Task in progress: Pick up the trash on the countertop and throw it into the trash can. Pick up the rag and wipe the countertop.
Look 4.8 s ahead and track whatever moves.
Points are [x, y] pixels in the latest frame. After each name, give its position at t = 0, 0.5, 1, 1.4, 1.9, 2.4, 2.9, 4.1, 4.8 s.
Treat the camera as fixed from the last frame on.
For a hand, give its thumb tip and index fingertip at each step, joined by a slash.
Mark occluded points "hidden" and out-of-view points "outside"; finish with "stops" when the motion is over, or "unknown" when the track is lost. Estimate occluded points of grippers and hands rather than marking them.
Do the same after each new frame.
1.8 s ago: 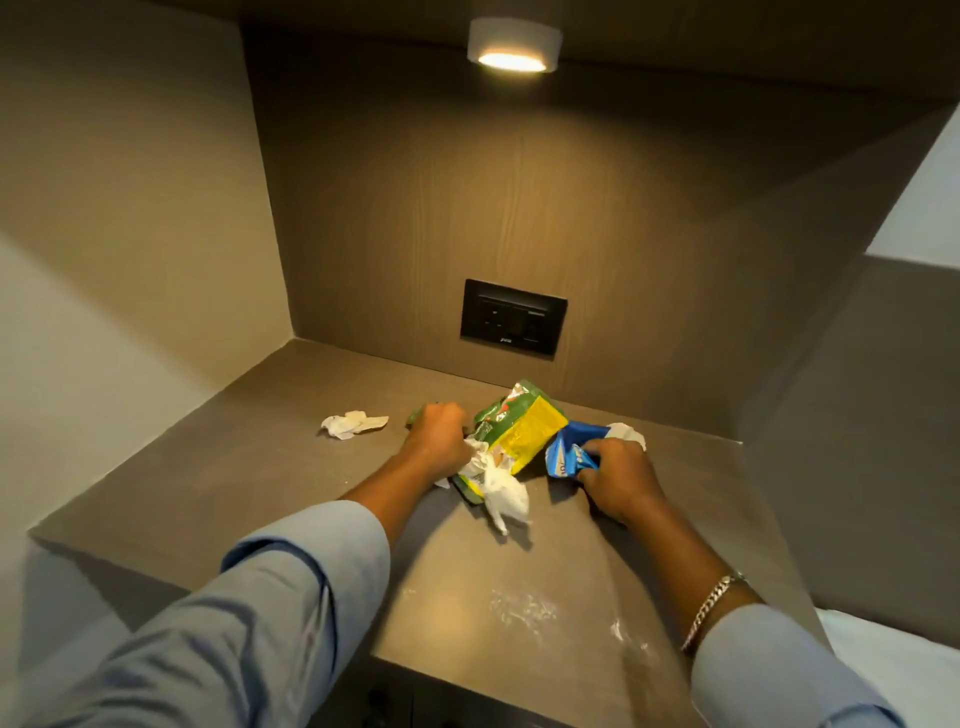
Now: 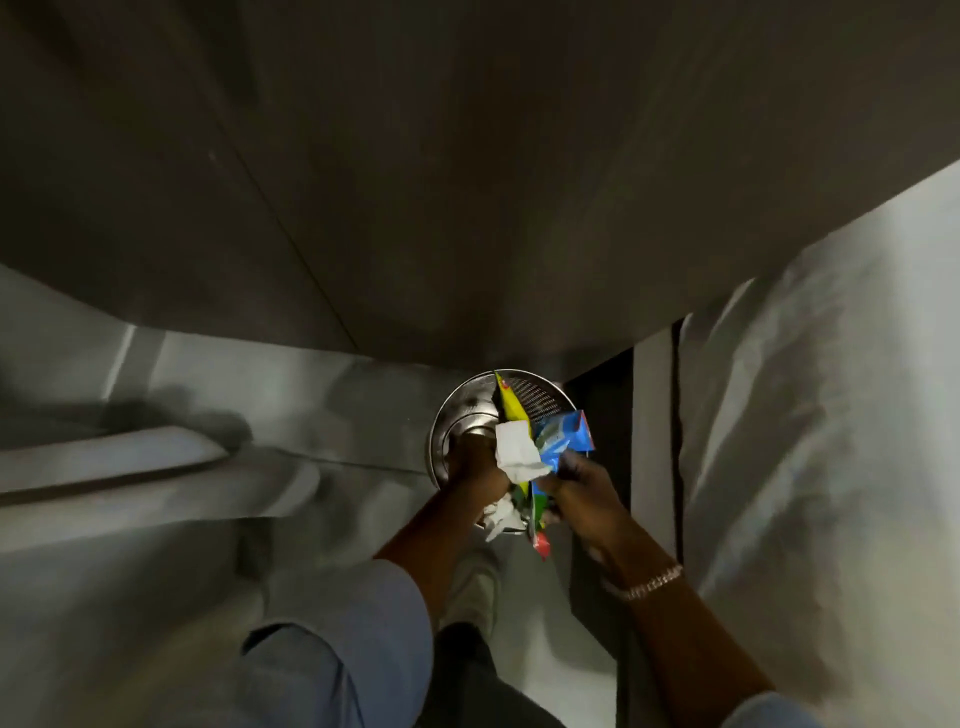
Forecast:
blue snack bag: [561, 440] hidden hidden hidden hidden [487, 269] stops
right hand: [536, 482]/[532, 477] [558, 452]/[552, 450] unknown

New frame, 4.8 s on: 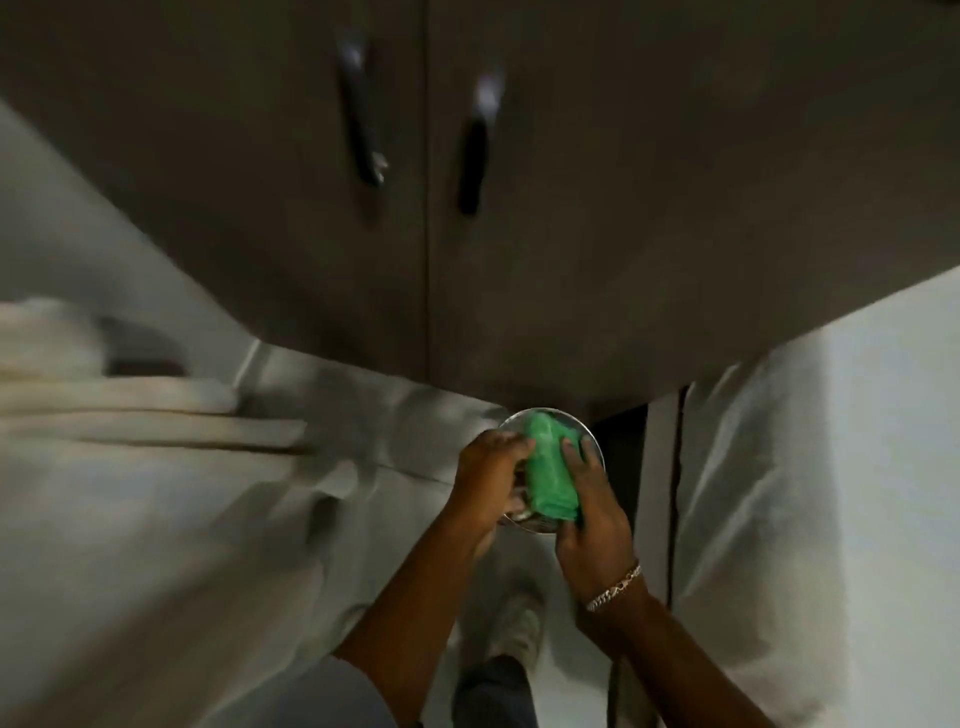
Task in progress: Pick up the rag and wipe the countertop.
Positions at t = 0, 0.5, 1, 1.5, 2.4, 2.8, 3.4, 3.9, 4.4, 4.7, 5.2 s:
green folded rag: [550, 467] [584, 497] hidden outside outside outside outside outside [772, 409] [616, 469] [583, 499]
round metal mesh trash can: [546, 468] [551, 476] [577, 393] [683, 92] [867, 20] [844, 116] hidden outside [829, 411] [599, 475] [562, 481]
left hand: [529, 454]/[526, 446] [509, 489]/[494, 462] [381, 372]/[389, 388] [382, 258]/[417, 217] [441, 228]/[465, 149] [451, 261]/[487, 223] [591, 252]/[667, 141] [554, 240]/[594, 181] [593, 416]/[596, 356] [542, 494]/[535, 466] [532, 499]/[493, 470]
right hand: [562, 508]/[569, 443] [584, 529]/[590, 483] unknown

